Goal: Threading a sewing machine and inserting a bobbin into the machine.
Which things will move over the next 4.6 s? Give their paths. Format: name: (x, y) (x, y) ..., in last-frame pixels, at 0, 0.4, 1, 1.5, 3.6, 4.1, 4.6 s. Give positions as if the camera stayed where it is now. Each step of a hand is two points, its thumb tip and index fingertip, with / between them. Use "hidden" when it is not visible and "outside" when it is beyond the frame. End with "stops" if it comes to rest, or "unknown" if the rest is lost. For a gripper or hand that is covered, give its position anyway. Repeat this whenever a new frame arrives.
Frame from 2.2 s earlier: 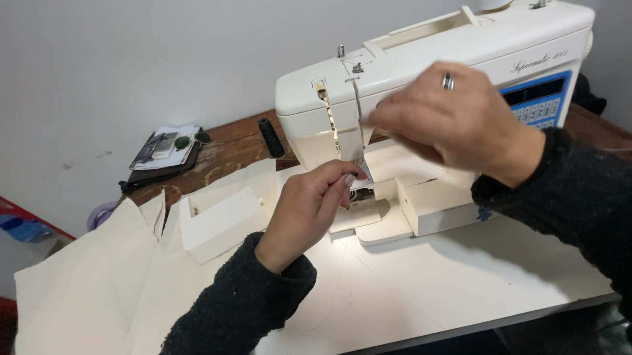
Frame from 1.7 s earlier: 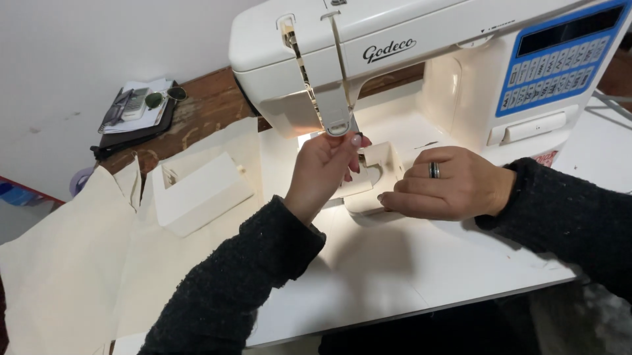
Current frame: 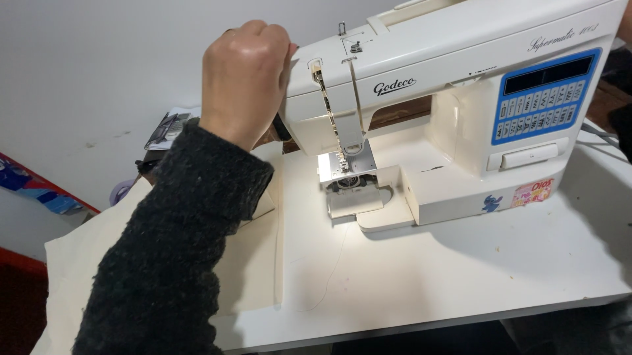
white sewing thread: (314, 94) (327, 176) (374, 221) (357, 172) (398, 216) (365, 201) (366, 198)
left hand: (292, 47)/(274, 62) (303, 188)/(302, 185) (373, 229)/(371, 212) (325, 191)/(327, 183) (377, 224)/(376, 215) (341, 206)/(336, 205) (343, 200)/(338, 200)

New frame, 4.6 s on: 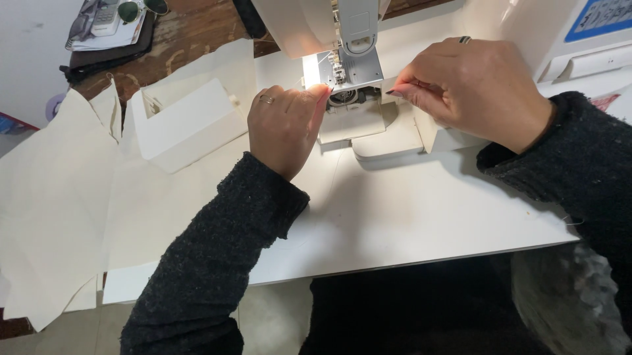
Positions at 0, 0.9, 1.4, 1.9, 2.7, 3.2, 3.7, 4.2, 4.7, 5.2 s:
white sewing thread: (357, 91) (348, 67) (347, 71) (345, 73) stops
right hand: (398, 94)/(415, 86) (368, 0)/(379, 23) (355, 21)/(346, 39) (362, 26)/(354, 44) (361, 31)/(354, 48) (360, 26)/(356, 48) stops

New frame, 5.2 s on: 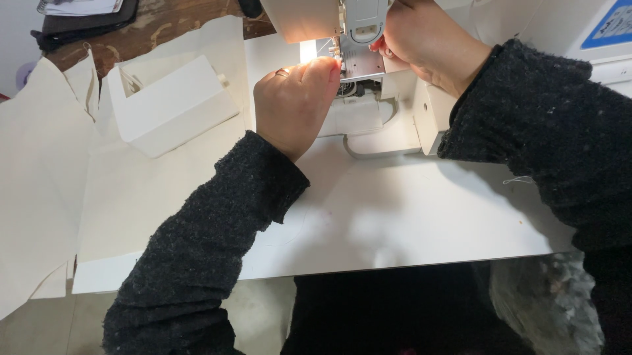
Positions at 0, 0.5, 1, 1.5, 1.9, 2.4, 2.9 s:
white sewing thread: (354, 55) (350, 54) (351, 55) (349, 53) (341, 60) (337, 61) (336, 57)
right hand: (381, 6)/(366, 27) (386, 11)/(367, 28) (383, 13)/(363, 27) (380, 6)/(365, 32) (354, 53)/(360, 59) (346, 63)/(348, 58) (346, 54)/(353, 48)

